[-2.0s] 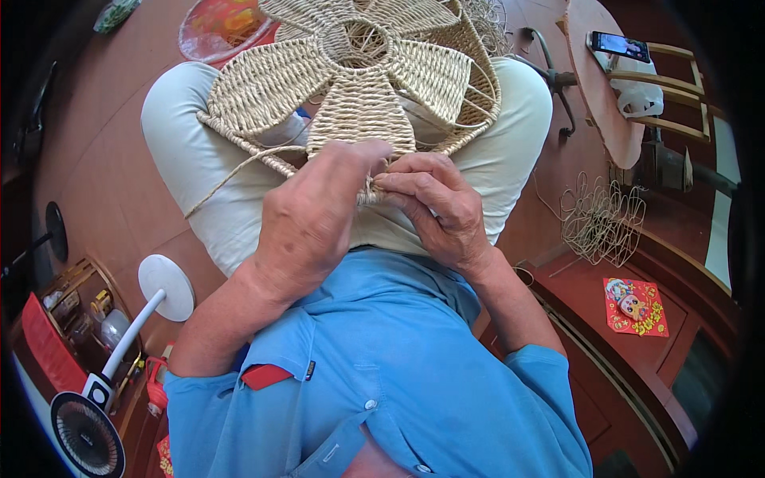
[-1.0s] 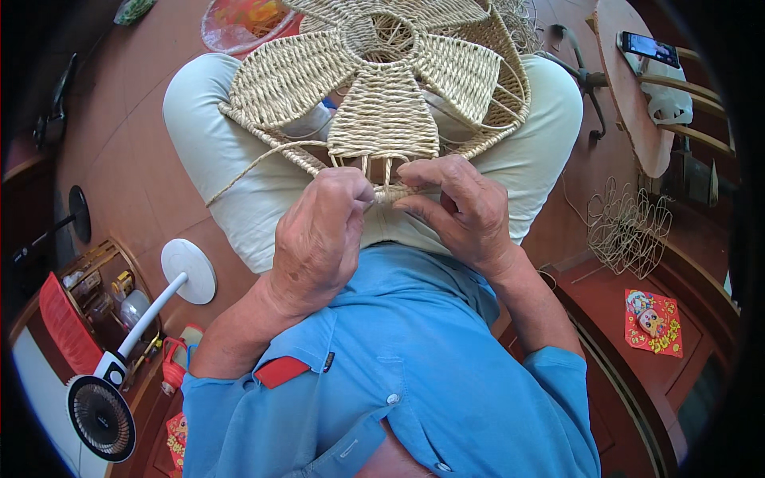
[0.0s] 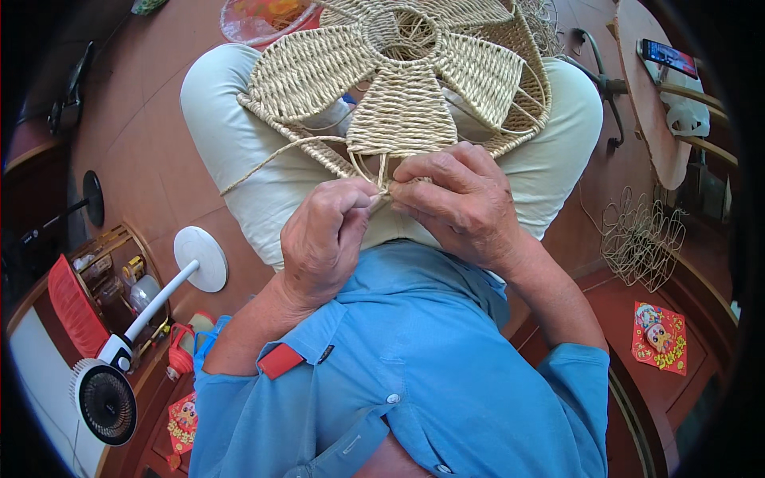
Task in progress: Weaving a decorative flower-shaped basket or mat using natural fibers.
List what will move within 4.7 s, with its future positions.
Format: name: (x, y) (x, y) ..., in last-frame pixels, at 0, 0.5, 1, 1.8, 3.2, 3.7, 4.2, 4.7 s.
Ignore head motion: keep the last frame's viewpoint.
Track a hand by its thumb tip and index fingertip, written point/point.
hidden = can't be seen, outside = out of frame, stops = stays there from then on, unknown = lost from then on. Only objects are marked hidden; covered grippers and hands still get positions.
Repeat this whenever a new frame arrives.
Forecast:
long strand of straw weaving cord: (282, 149) (282, 146) (281, 149) (284, 148) (276, 155) (272, 155) (265, 161) (268, 160)
left hand: (364, 208)/(361, 198) (374, 197)/(376, 178) (374, 185)/(377, 168) (374, 185)/(391, 175) (355, 204)/(352, 185) (350, 198)/(350, 179) (343, 173)/(344, 153) (345, 200)/(352, 177)
right hand: (405, 207)/(406, 195) (434, 201)/(438, 177) (445, 201)/(442, 191) (440, 205)/(440, 191) (420, 196)/(428, 183) (402, 206)/(381, 189) (405, 215)/(379, 192) (405, 213)/(386, 199)

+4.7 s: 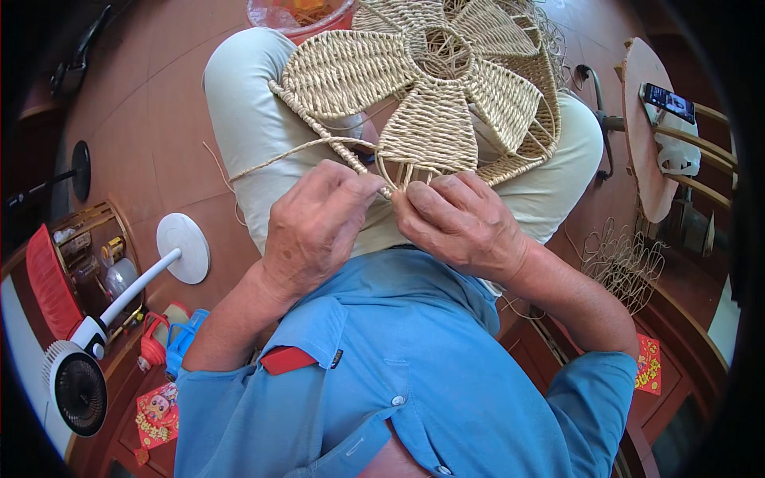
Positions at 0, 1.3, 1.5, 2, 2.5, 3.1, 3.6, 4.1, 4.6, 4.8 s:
long strand of straw weaving cord: (292, 151) (297, 154) (299, 153) (304, 151) (321, 149) (342, 221) (362, 169) (353, 206) (355, 196) (355, 193)
left hand: (363, 202)/(377, 180) (353, 193)/(366, 165) (341, 201)/(354, 170) (338, 204)/(349, 187) (310, 184)/(321, 161) (324, 231)/(317, 226) (348, 138)/(352, 170) (310, 133)/(312, 175) (311, 122)/(320, 157) (318, 112)/(321, 154)
right hand: (418, 220)/(404, 205) (399, 182)/(393, 150) (391, 196)/(381, 154) (386, 199)/(377, 139) (394, 198)/(382, 161) (409, 195)/(416, 150) (408, 198)/(432, 167) (407, 202)/(421, 179) (410, 204)/(418, 192) (403, 200)/(416, 195)

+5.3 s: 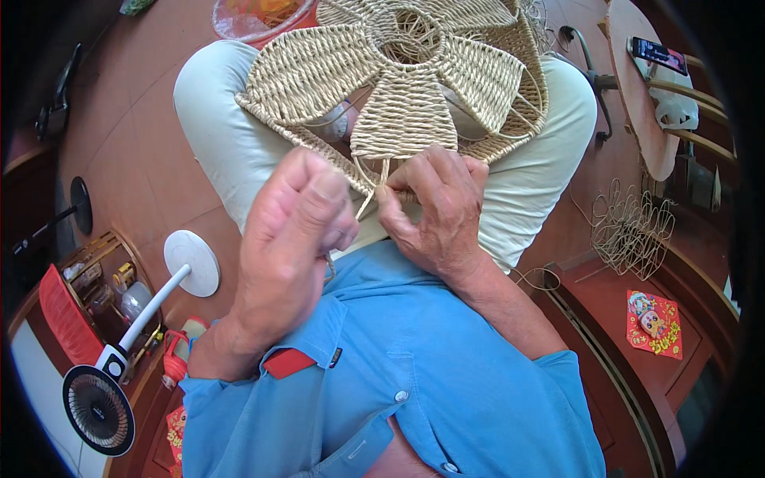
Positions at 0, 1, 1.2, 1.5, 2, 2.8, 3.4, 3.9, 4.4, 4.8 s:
long strand of straw weaving cord: (360, 212) (303, 128) (291, 128) (281, 125) (291, 119) (306, 125) (301, 126) (300, 134) (314, 189) (315, 162)
left hand: (314, 155)/(319, 197) (287, 125)/(283, 133) (262, 124)/(255, 120) (331, 189)/(331, 171) (350, 167)/(318, 115) (350, 167)/(334, 98) (346, 155)/(337, 95) (349, 163)/(342, 125) (361, 185)/(345, 172) (354, 210)/(366, 205)
right hand: (389, 193)/(401, 188) (386, 183)/(397, 178) (386, 182)/(393, 180) (386, 185)/(391, 177) (390, 192)/(385, 173) (392, 193)/(386, 176) (393, 196)/(383, 169) (395, 189)/(387, 168) (392, 191)/(392, 177) (395, 186)/(394, 177)

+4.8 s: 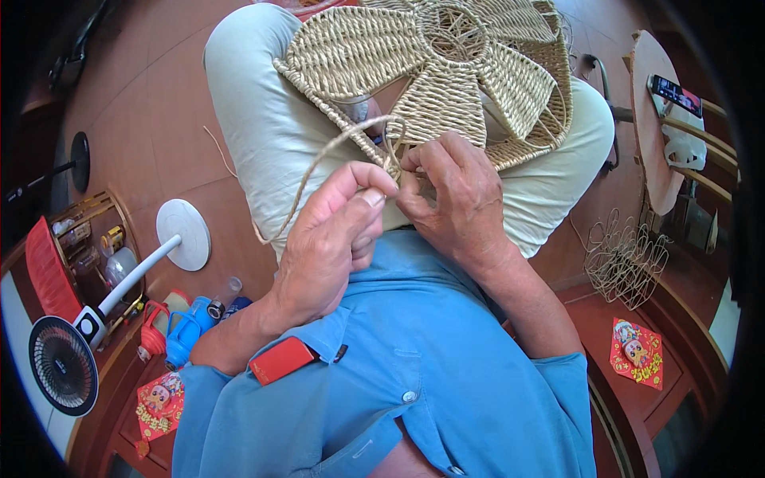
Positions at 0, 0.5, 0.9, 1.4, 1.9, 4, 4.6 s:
long strand of straw weaving cord: (342, 136) (326, 116) (242, 163) (224, 178) (354, 130) (347, 149) (340, 152)
left hand: (378, 189)/(389, 187) (369, 188)/(382, 157) (128, 149)/(142, 141) (53, 246)/(59, 242) (311, 172)/(313, 155) (417, 207)/(423, 167) (417, 211)/(421, 166)
right hand: (416, 176)/(418, 166) (389, 199)/(399, 178) (393, 171)/(408, 169) (420, 151)/(426, 155) (457, 130)/(451, 139) (449, 167)/(461, 143) (453, 165)/(480, 115)

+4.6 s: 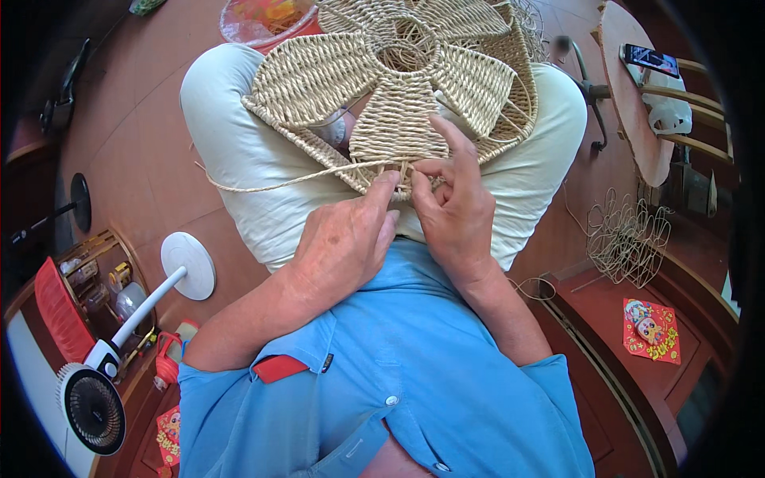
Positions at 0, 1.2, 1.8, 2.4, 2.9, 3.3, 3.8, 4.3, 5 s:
long strand of straw weaving cord: (313, 176) (556, 188) (511, 190) (461, 192) (456, 183) (459, 186) (532, 154) (541, 179) (537, 180)
left hand: (394, 221)/(392, 178) (425, 187)/(424, 178) (417, 173)/(416, 166) (414, 188)/(419, 174) (419, 185)/(419, 172) (418, 172)/(417, 169) (427, 179)/(419, 167) (426, 180)/(418, 159) (427, 172)/(444, 119)
right hand: (423, 172)/(441, 119) (666, 189)/(667, 190) (676, 240)/(679, 236) (467, 196)/(471, 179) (467, 188)/(471, 184) (471, 188)/(475, 187) (461, 158)/(466, 153) (458, 164)/(450, 122) (452, 167)/(445, 116)

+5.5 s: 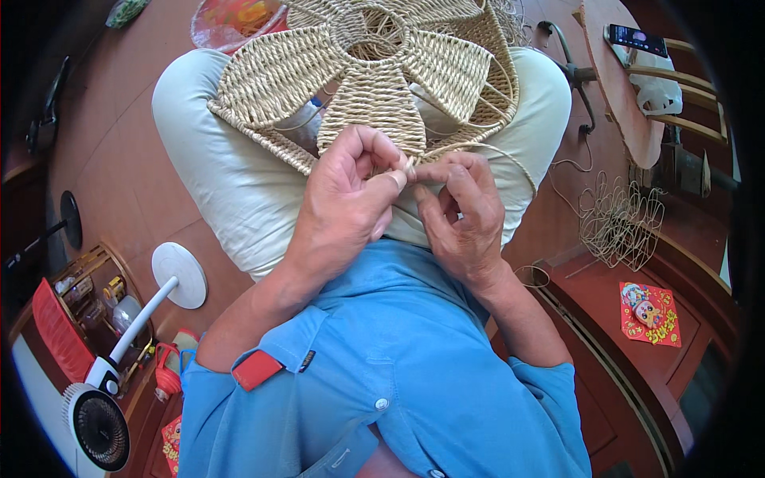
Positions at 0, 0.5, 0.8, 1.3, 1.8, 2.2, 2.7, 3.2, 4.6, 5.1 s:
long strand of straw weaving cord: (469, 145) (379, 179) (368, 183) (357, 185) (336, 175) (457, 147) (489, 150) (494, 157) (486, 157) (253, 188)
left hand: (400, 172)/(394, 149) (324, 158)/(340, 140) (307, 167)/(318, 155) (299, 170)/(312, 151) (281, 142)/(293, 123) (311, 27)/(320, 14) (302, 119)/(297, 108) (311, 169)/(293, 138) (337, 177)/(327, 142) (165, 166)/(178, 163)
right hand: (427, 189)/(423, 170) (422, 174)/(427, 166) (413, 180)/(427, 169) (401, 184)/(405, 170) (392, 195)/(386, 174) (378, 208)/(367, 171) (363, 208)/(366, 183) (350, 204)/(358, 177) (361, 198)/(361, 172) (334, 187)/(349, 186)

